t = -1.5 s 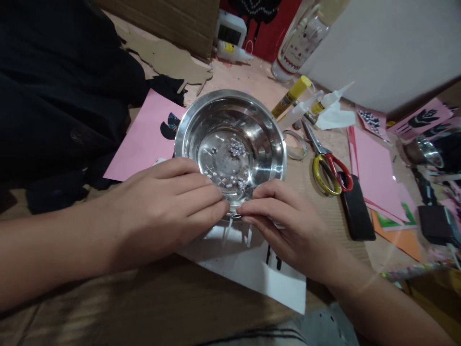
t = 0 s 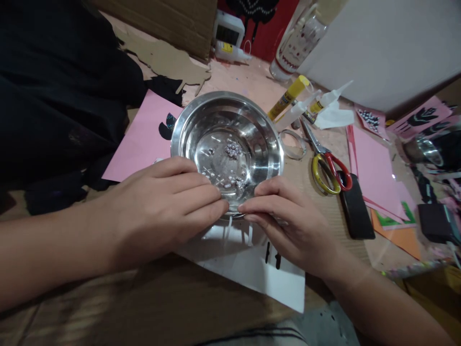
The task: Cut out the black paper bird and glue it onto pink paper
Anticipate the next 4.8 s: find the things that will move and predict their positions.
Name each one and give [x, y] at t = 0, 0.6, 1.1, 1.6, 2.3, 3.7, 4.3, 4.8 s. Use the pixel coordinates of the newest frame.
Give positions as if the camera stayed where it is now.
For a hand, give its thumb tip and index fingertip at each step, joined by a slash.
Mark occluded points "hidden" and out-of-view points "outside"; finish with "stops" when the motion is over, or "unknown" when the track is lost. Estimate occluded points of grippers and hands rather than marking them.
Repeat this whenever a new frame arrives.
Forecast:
small metal tweezers: [238, 216] [236, 216] [238, 216] [237, 216] [236, 216] [242, 221] [239, 217] [296, 198]
right hand: [247, 214]/[238, 212] [245, 216]/[235, 212] [246, 215]/[237, 211] [245, 217]/[237, 211] [244, 216]/[237, 213] [251, 219]/[242, 220] [247, 217]/[241, 214] [288, 196]/[287, 191]

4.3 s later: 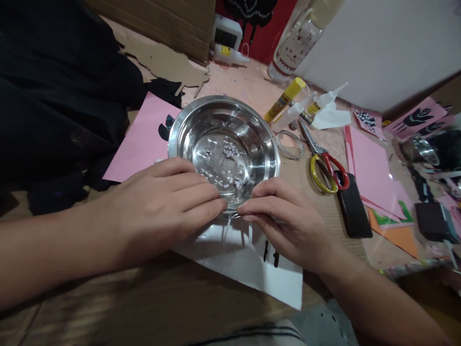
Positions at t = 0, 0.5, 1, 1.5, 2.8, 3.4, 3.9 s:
steel bowl: [224, 157] [223, 158] [226, 161] [230, 164] [226, 159] stops
red and yellow scissors: [320, 160] [320, 160] [322, 154] [317, 155] [272, 210] [267, 212] [315, 163]
small metal tweezers: [237, 216] [290, 197] [289, 189] stops
left hand: [208, 209]/[228, 214] [210, 207]/[228, 205] [224, 205]/[230, 204] [230, 220]/[229, 208] [224, 207]/[215, 192] [216, 207]/[212, 195] [225, 222]/[218, 196]
right hand: [245, 215]/[239, 213] [285, 194]/[283, 190] [329, 159]/[322, 152] [324, 168]/[325, 152] [266, 225]/[269, 197] [274, 212]/[268, 200] [302, 175]/[312, 154]

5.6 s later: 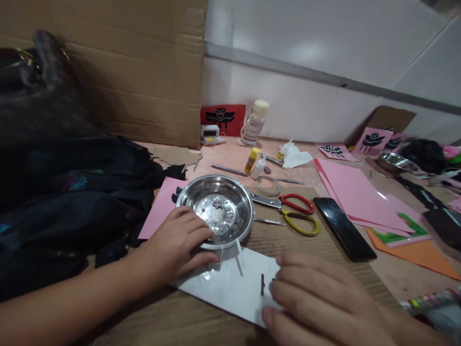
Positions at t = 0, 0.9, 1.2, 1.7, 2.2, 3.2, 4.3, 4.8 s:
steel bowl: [215, 211] [210, 200] [202, 190] [190, 203] [195, 212] [190, 206] hidden [177, 175]
white rhinestone sticker sheet: [229, 282] [217, 273] [218, 273] [227, 286] [227, 286] [227, 286] [227, 286] [213, 268]
thin white strip: [222, 257] [222, 257] [224, 255] [228, 252] [232, 249] [224, 246] [233, 244] [252, 330]
left hand: [220, 259]/[214, 243] [199, 222]/[207, 227] [196, 213]/[202, 219] [197, 235]/[198, 249] [199, 244]/[200, 259] [196, 237]/[199, 249] unknown
right hand: [286, 321]/[262, 316] [254, 321]/[231, 285] [256, 285]/[242, 274] [230, 244]/[217, 252] [232, 258]/[231, 262] [227, 244]/[222, 252] [249, 241]/[244, 248] [251, 323]/[249, 335]

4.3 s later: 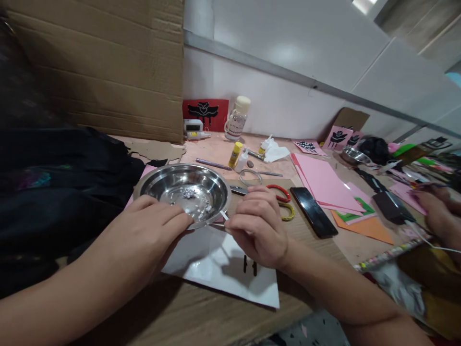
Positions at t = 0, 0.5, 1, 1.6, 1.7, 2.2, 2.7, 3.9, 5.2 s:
white rhinestone sticker sheet: [214, 262] [199, 252] [221, 249] [222, 249] [219, 248] [224, 254] [223, 251] [228, 252] [219, 258]
thin white strip: [216, 225] [235, 298] [220, 290] [205, 283] [207, 286] [215, 260] [221, 240] [236, 216] [249, 260]
right hand: [231, 222]/[227, 228] [234, 293]/[233, 303] [263, 241]/[257, 247] [214, 298]/[224, 293] [216, 281]/[222, 287] [220, 218]/[222, 219] [225, 238]/[226, 243] [244, 206]/[243, 214] [244, 245]/[251, 251]

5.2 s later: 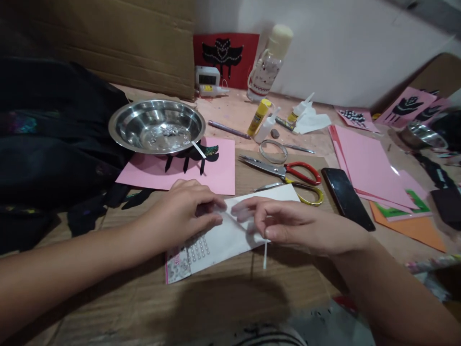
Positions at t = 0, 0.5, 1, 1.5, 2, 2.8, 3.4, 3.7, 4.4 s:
white rhinestone sticker sheet: [226, 236] [226, 231] [224, 231] [229, 228] [228, 242] [228, 233] [230, 226] [230, 226] [234, 224]
thin white strip: [265, 255] [254, 243] [249, 243] [250, 250] [245, 260] [260, 257] [259, 251] [261, 246] [262, 212]
left hand: [219, 217]/[223, 211] [220, 212]/[214, 211] [221, 209]/[226, 194] [229, 235]/[231, 173] [229, 231]/[241, 186] [219, 205]/[219, 210] [200, 245]/[216, 221] [198, 246]/[213, 237] [208, 244]/[221, 207]
right hand: [259, 234]/[268, 241] [248, 225]/[256, 233] [244, 226]/[252, 234] [247, 238]/[252, 238] [243, 246]/[248, 248] [256, 244]/[261, 247] [255, 240]/[262, 243] [258, 233]/[267, 235] [263, 196]/[265, 203]

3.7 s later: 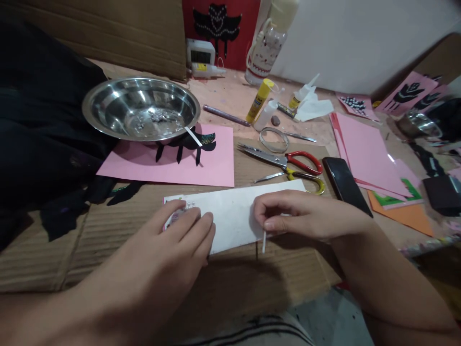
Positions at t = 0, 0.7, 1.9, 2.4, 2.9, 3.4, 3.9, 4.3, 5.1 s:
white rhinestone sticker sheet: [230, 219] [234, 217] [221, 222] [224, 219] stops
thin white strip: [264, 240] [266, 205] [239, 250] [245, 237] [238, 210] [241, 202] [248, 209] [223, 225] [215, 226]
left hand: [197, 242]/[212, 231] [207, 238]/[220, 200] [219, 178]/[217, 174] [178, 241]/[198, 224] [181, 237]/[213, 220] [196, 237]/[206, 197] [199, 239]/[204, 198] [199, 218]/[201, 200] [189, 230]/[206, 219]
right hand: [261, 227]/[270, 229] [268, 188]/[269, 195] [245, 241]/[247, 248] [251, 223]/[251, 230] [250, 221]/[243, 230] [256, 199]/[256, 202] [259, 209]/[260, 205] [234, 235]/[226, 236] [221, 240]/[222, 244]

